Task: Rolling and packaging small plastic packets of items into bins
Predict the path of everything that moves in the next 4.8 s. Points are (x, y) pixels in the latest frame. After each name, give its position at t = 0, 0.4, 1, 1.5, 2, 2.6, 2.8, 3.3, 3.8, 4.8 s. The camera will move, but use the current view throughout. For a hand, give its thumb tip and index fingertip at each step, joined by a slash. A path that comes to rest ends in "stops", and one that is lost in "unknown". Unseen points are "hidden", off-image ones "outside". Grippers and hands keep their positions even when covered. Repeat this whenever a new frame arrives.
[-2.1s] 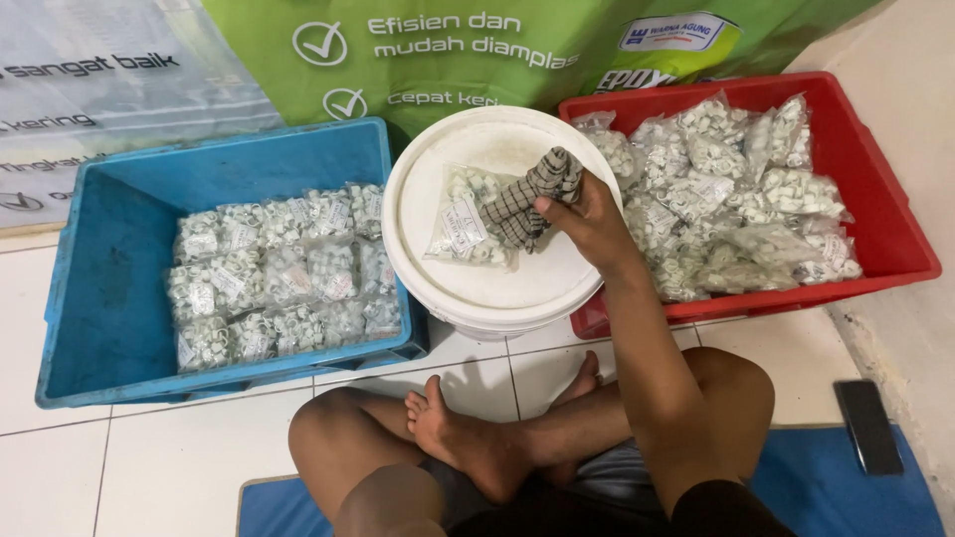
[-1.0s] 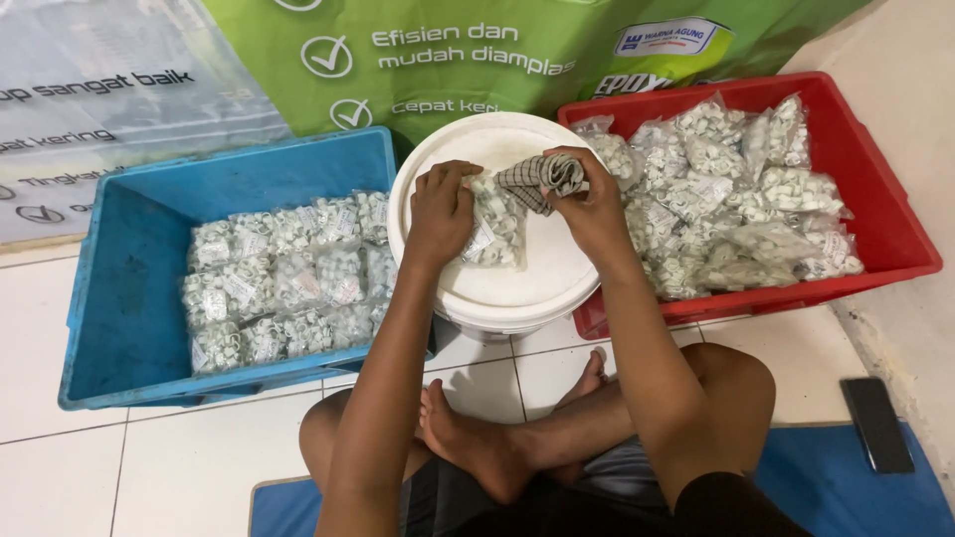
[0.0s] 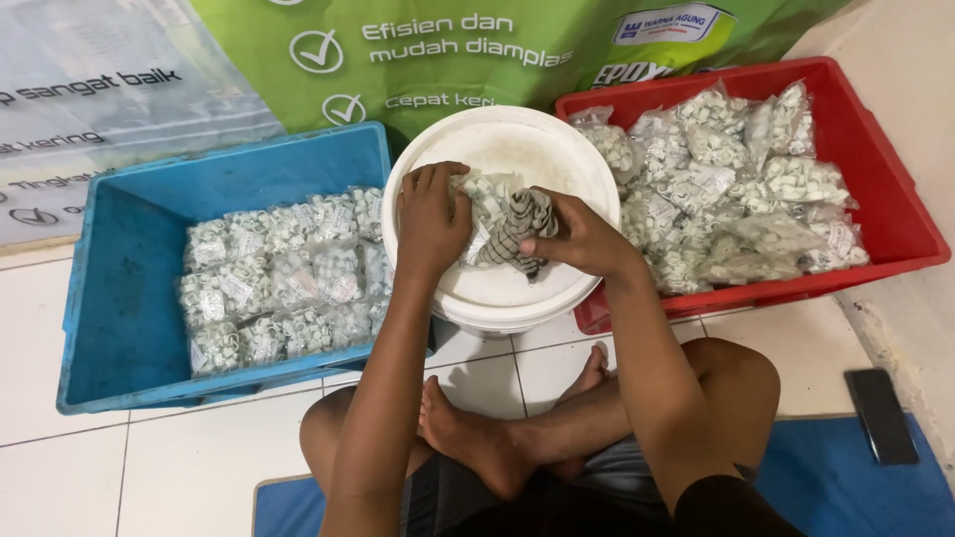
grey checkered cloth: (522, 228) (536, 184) (514, 237) (549, 175) (535, 165) (504, 208) (512, 194) (506, 195) (519, 182) (538, 190)
clear packet of small white parts: (483, 218) (486, 226) (481, 216) (485, 221) (485, 222) (481, 240) (483, 233) (481, 234) (483, 227) (483, 224)
left hand: (458, 193)/(466, 175) (458, 194)/(468, 177) (448, 194)/(464, 174) (455, 189)/(466, 172) (473, 191)/(469, 171) (447, 177)/(468, 173) (447, 174)/(468, 172) (447, 172)/(468, 172) (448, 181)/(468, 174) (471, 191)/(471, 170)
right hand: (522, 241)/(517, 212) (534, 195)/(540, 164) (519, 253)/(514, 217) (551, 183)/(567, 154) (531, 205)/(550, 173) (516, 235)/(506, 199) (522, 219)/(514, 185) (519, 221)/(511, 184) (526, 207)/(518, 175) (534, 210)/(538, 163)

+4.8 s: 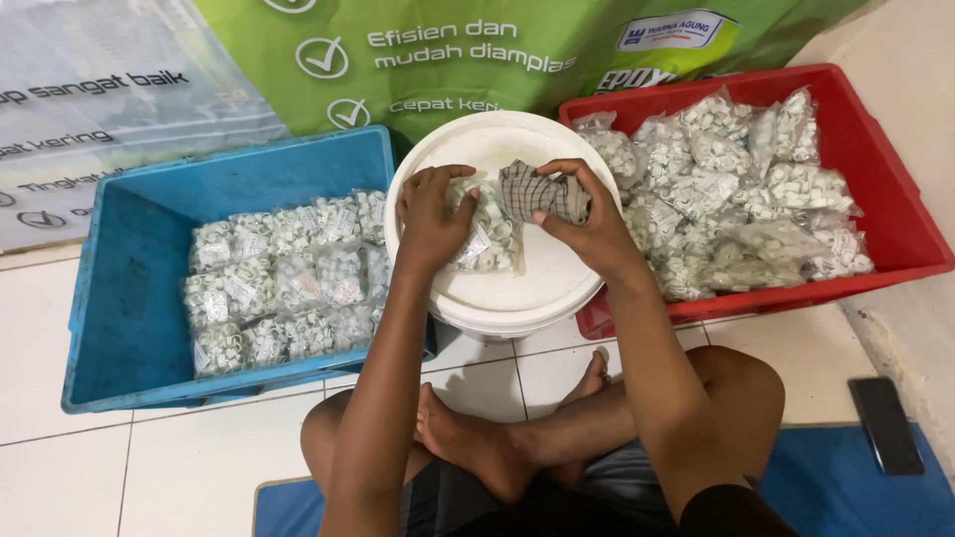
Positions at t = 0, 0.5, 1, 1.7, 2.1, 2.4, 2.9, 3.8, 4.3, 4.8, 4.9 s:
grey checkered cloth: (540, 195) (525, 228) (540, 202) (532, 259) (543, 201) (538, 234) (540, 208) (551, 193) (539, 205) (547, 208) (524, 235)
left hand: (474, 195)/(474, 175) (468, 189)/(481, 179) (474, 204)/(488, 174) (476, 197)/(487, 179) (475, 194)/(486, 178) (471, 191)/(482, 176) (470, 190)/(480, 177) (467, 187)/(470, 182) (475, 189)/(452, 191) (460, 188)/(459, 188) (457, 189)/(468, 180)
right hand: (535, 216)/(540, 169) (529, 229)/(536, 186) (536, 214)/(566, 179) (528, 254)/(523, 224) (545, 218)/(569, 187) (524, 250)/(539, 193) (537, 226)/(554, 184) (540, 222)/(561, 178) (538, 236)/(533, 192) (546, 230)/(535, 203) (528, 251)/(519, 234)

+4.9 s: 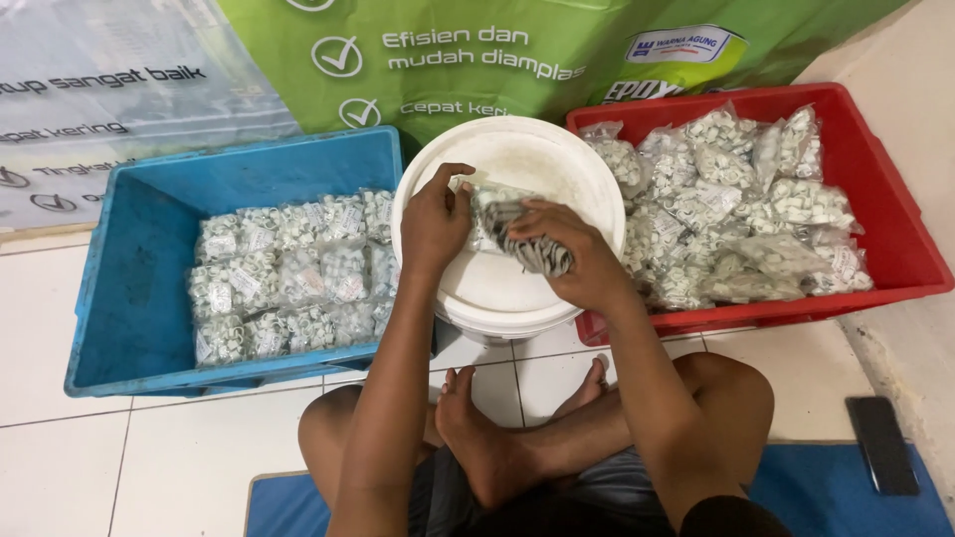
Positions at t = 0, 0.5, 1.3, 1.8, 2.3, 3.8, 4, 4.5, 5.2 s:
grey checkered cloth: (527, 237) (528, 235) (554, 211) (578, 200) (580, 212) (566, 228) (568, 226) (582, 193) (561, 214)
clear packet of small white parts: (485, 213) (488, 216) (501, 221) (503, 221) (501, 196) (499, 211) (498, 211) (492, 204) (491, 202)
left hand: (463, 190)/(473, 182) (460, 191)/(473, 184) (452, 194)/(471, 185) (455, 191)/(470, 183) (460, 188)/(465, 180) (466, 182)/(456, 167) (467, 184)/(455, 169) (476, 202)/(458, 171) (484, 217)/(465, 182)
right hand: (530, 253)/(521, 236) (528, 256)/(519, 234) (558, 241)/(551, 217) (573, 228)/(580, 198) (576, 225)/(586, 202) (556, 245)/(570, 223) (556, 238)/(571, 214) (572, 209)/(581, 162) (558, 230)/(539, 202)

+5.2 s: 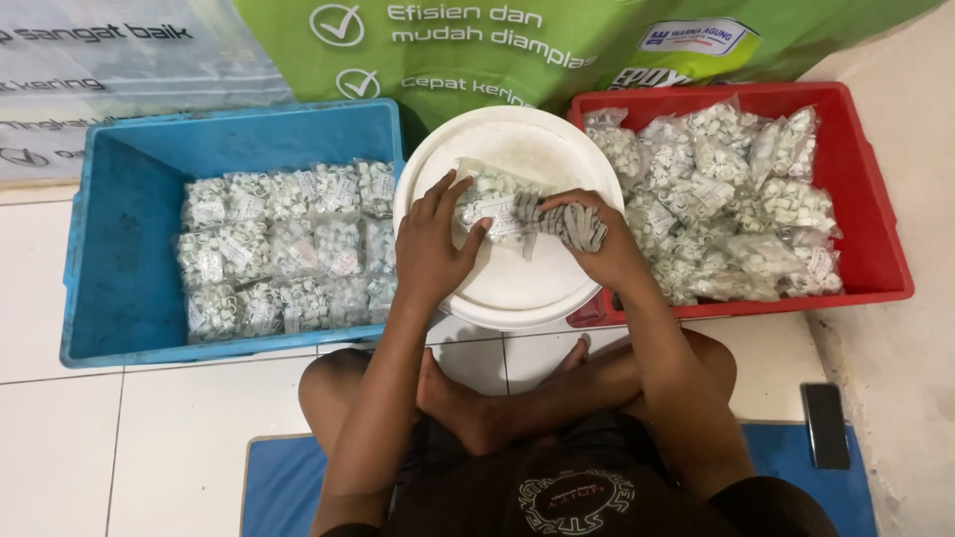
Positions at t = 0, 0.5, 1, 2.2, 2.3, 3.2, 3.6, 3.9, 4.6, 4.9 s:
grey checkered cloth: (564, 222) (561, 224) (515, 231) (547, 218) (536, 233) (549, 210) (539, 213) (544, 228) (556, 224) (532, 240)
left hand: (488, 220)/(470, 182) (498, 229)/(467, 187) (486, 232)/(465, 191) (473, 235)/(483, 198) (472, 232)/(483, 199) (472, 213)/(451, 205) (473, 210)/(461, 189) stops
right hand: (560, 237)/(543, 210) (560, 234)/(546, 208) (510, 242)/(506, 212) (525, 232)/(528, 196) (519, 250)/(512, 213) (534, 235)/(535, 192) (527, 240)/(523, 194) (527, 255)/(527, 230) (537, 223)/(535, 193) (515, 264)/(510, 230)

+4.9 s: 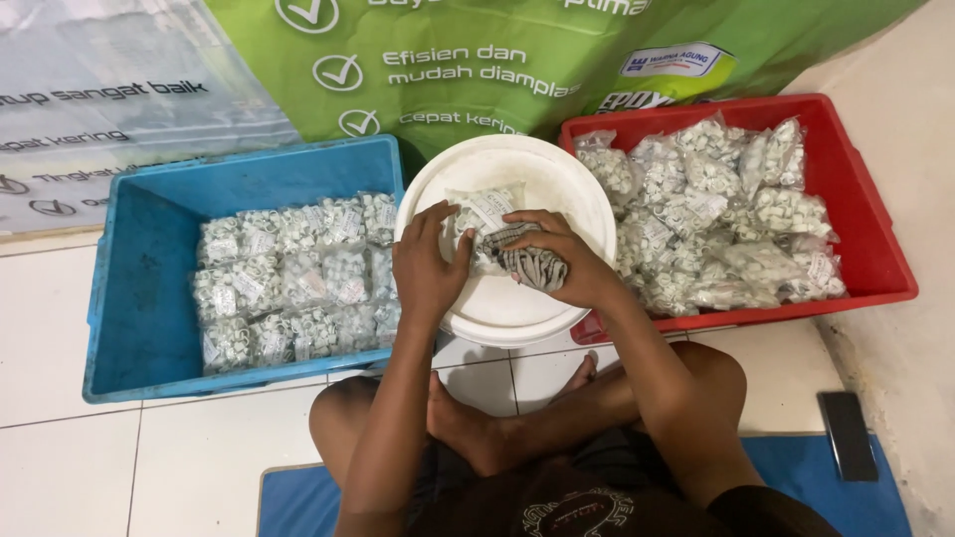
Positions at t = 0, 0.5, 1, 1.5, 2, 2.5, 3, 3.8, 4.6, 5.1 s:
grey checkered cloth: (525, 258) (538, 237) (537, 241) (520, 237) (527, 211) (527, 235) (497, 271) (495, 269) (495, 250) (490, 249)
left hand: (471, 232)/(458, 211) (475, 236)/(478, 219) (478, 235)/(480, 218) (495, 248)/(499, 222) (501, 239)/(490, 230) (487, 226)/(477, 222) (484, 229)/(479, 217) (500, 232)/(489, 215) (509, 247)/(497, 226) (483, 242)/(478, 219)
right hand: (510, 281)/(504, 250) (526, 257)/(530, 205) (522, 258)/(519, 223) (524, 249)/(522, 213) (525, 229)/(534, 218) (512, 259)/(523, 237) (513, 276)/(512, 230) (514, 272)/(517, 259) (522, 267)/(531, 229) (510, 291)/(513, 247)

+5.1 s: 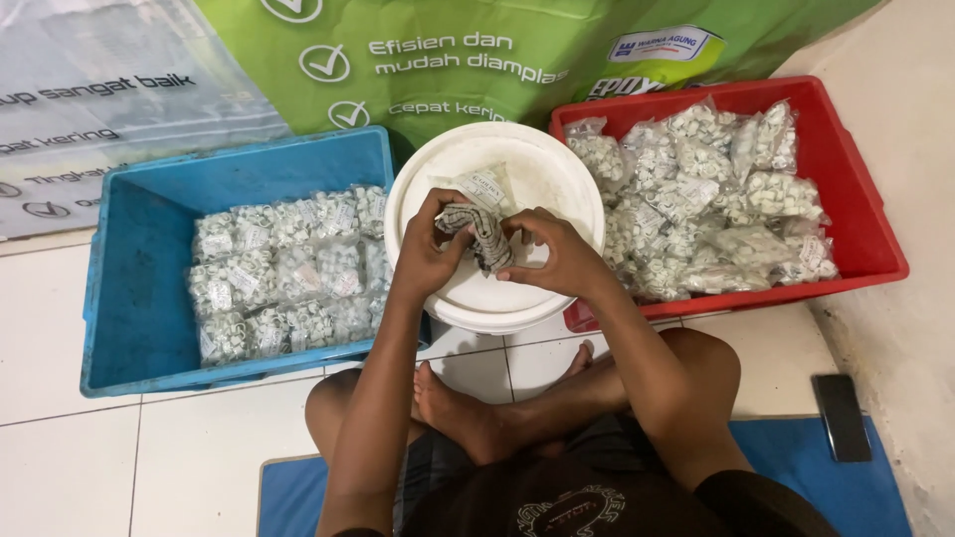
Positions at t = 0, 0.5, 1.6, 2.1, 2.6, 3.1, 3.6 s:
grey checkered cloth: (477, 234) (490, 229) (550, 181) (540, 189) (539, 199) (537, 206) (538, 229)
clear packet of small white parts: (477, 198) (477, 198) (480, 222) (488, 224) (490, 228) stops
left hand: (471, 227)/(464, 204) (472, 219)/(459, 230) (498, 240)/(485, 190) (499, 241)/(493, 203) (498, 242)/(490, 201) (508, 267)/(494, 200) (478, 235)/(491, 203)
right hand: (499, 275)/(501, 231) (506, 259)/(525, 216) (563, 191)/(581, 164) (523, 206)/(537, 168) (515, 213)/(529, 225) (524, 219)/(526, 203) (519, 240)/(517, 216)

